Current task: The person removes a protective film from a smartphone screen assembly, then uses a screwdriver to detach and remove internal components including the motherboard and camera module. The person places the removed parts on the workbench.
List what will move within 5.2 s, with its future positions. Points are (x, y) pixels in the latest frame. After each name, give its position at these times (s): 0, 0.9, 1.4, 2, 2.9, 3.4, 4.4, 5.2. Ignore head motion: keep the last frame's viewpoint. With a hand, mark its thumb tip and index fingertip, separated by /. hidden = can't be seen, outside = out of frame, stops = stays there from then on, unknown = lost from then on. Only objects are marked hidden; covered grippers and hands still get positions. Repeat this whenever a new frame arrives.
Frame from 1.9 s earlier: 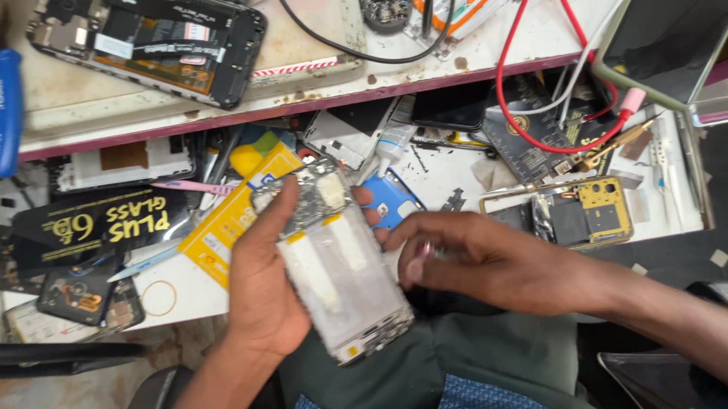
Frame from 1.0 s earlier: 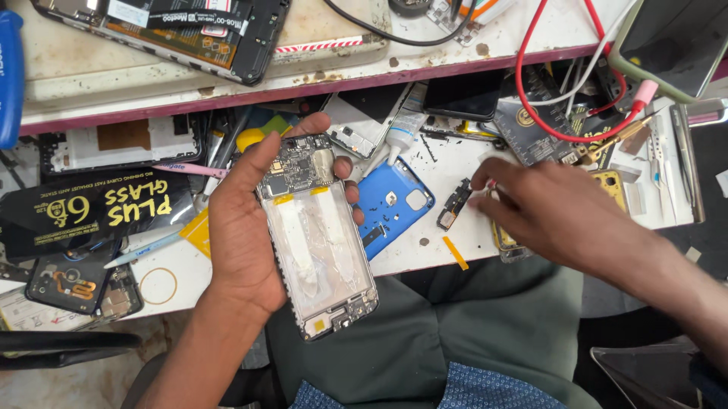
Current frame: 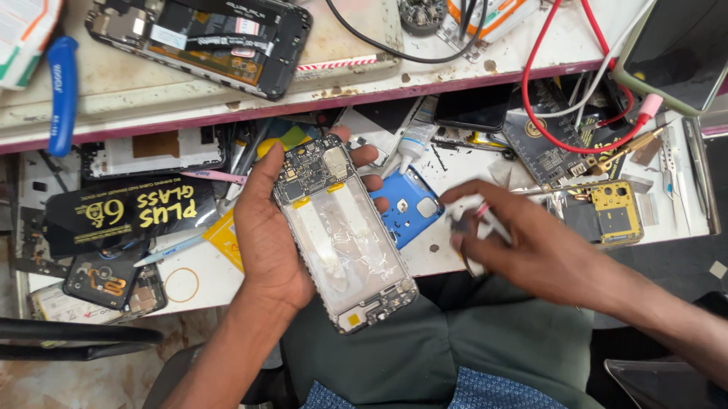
opened smartphone frame with motherboard: (344, 233) (417, 299) (397, 307) (382, 284) (394, 266) (420, 291) (440, 294) (446, 297)
silver screwdriver with red cap: (496, 225) (579, 258) (536, 244) (536, 240) (539, 256) (529, 227) (519, 224) (514, 220)
small black speaker module: (463, 228) (474, 236) (481, 240) (459, 210) (451, 208) (440, 209) (440, 223) (456, 222)
left hand: (272, 148)/(344, 134) (323, 176)/(402, 236) (407, 234)/(420, 243) (381, 204)/(397, 217) (377, 197)/(398, 203) (423, 236)/(435, 230) (437, 235)/(450, 249) (429, 230)/(434, 266)
right hand: (452, 244)/(442, 209) (516, 250)/(514, 252) (464, 222)/(453, 227) (469, 223)/(461, 218) (475, 190)/(453, 217) (460, 224)/(447, 205) (459, 232)/(447, 217) (449, 239)/(461, 192)

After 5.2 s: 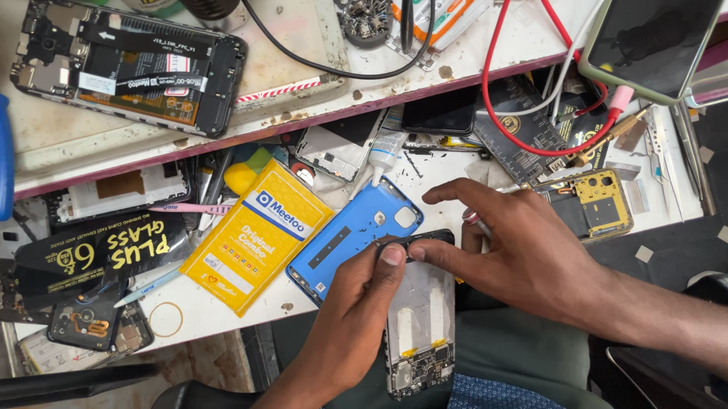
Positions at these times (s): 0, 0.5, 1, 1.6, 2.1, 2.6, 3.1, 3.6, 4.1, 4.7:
opened smartphone frame with motherboard: (419, 315) (406, 316) (404, 313) (395, 326) (406, 323) (404, 338) (367, 330) (327, 253) (304, 280) (282, 293)
silver screwdriver with red cap: (482, 227) (499, 224) (498, 236) (497, 240) (505, 248) (486, 246) (489, 243) (490, 326) (475, 275) (438, 202)
small black speaker module: (419, 239) (404, 234) (404, 241) (394, 242) (400, 242) (411, 260) (416, 242) (408, 307) (354, 348) (327, 372)
left hand: (395, 248)/(407, 282) (365, 231)/(398, 253) (383, 245)/(404, 259) (392, 255)/(407, 266) (391, 254)/(405, 267) (381, 252)/(399, 284) (340, 216)/(383, 262) (177, 208)/(325, 173) (237, 195)/(304, 180) (250, 224)/(276, 188)
right hand: (417, 254)/(428, 202) (438, 240)/(423, 238) (434, 247)/(434, 250) (432, 270)/(420, 252) (433, 244)/(429, 247) (428, 274)/(416, 262) (437, 270)/(434, 268) (402, 325)/(393, 335) (446, 234)/(431, 243) (428, 207)/(442, 185)

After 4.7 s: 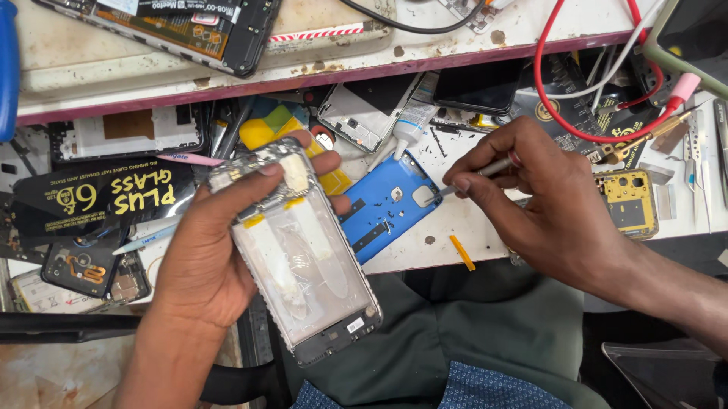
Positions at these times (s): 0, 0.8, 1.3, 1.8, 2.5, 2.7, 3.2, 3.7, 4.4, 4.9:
opened smartphone frame with motherboard: (298, 252) (321, 270) (329, 275) (329, 274) (350, 274) (353, 277) (354, 280) (355, 278) (358, 284) (371, 299)
silver screwdriver with red cap: (472, 178) (444, 206) (437, 191) (443, 194) (461, 196) (457, 200) (452, 204) (452, 202) (454, 213) (457, 236)
small black speaker module: (338, 337) (324, 346) (327, 349) (331, 348) (361, 348) (363, 354) (363, 358) (364, 357) (369, 361) (380, 380)
left hand: (276, 173)/(303, 142) (336, 201)/(347, 187) (350, 208)/(357, 197) (344, 207)/(357, 197) (355, 200)/(374, 194) (358, 200)/(374, 198) (359, 203)/(376, 198) (358, 204)/(375, 199) (364, 209)/(379, 200) (380, 221)/(391, 205)
right hand: (460, 182)/(479, 160) (434, 219)/(438, 203) (441, 202)/(450, 189) (440, 199)/(454, 186) (474, 188)/(495, 172) (468, 197)/(482, 182) (461, 203)/(474, 189) (460, 202)/(473, 188) (445, 217)/(470, 198) (426, 252)/(449, 216)

